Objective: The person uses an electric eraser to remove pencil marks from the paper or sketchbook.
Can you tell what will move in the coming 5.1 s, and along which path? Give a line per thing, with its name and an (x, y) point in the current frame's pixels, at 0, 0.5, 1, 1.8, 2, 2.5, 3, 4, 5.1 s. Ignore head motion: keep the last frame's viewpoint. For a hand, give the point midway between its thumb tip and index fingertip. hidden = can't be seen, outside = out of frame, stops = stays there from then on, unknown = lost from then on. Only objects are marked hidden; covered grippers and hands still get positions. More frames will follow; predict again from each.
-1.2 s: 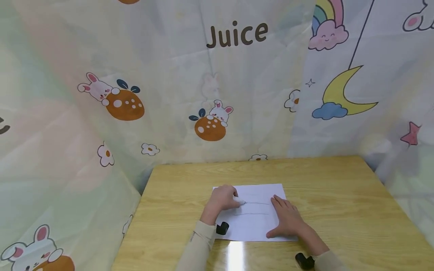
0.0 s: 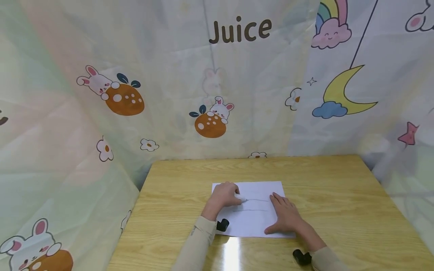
white electric eraser: (240, 197) (241, 196) (244, 196) (243, 196) (243, 196) (243, 196) (246, 196) (246, 197) (249, 195)

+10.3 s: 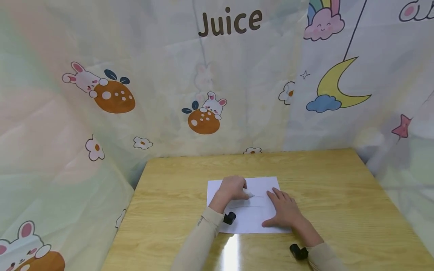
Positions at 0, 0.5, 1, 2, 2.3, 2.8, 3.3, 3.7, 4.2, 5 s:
white electric eraser: (248, 193) (251, 193) (251, 193) (253, 193) (252, 192) (256, 193) (253, 194) (253, 194) (255, 195) (257, 194)
left hand: (248, 196) (250, 196) (250, 196) (253, 196) (252, 196) (255, 197) (254, 196) (253, 197) (254, 198) (257, 198)

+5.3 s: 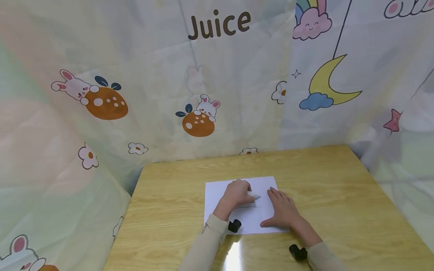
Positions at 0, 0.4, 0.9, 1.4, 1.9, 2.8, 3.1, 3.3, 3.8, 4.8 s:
white electric eraser: (253, 195) (253, 194) (254, 196) (253, 194) (239, 197) (214, 206) (216, 206) (215, 206) (217, 206) (218, 204)
left hand: (253, 199) (254, 197) (252, 198) (254, 197) (239, 199) (214, 208) (216, 209) (216, 210) (216, 209) (217, 206)

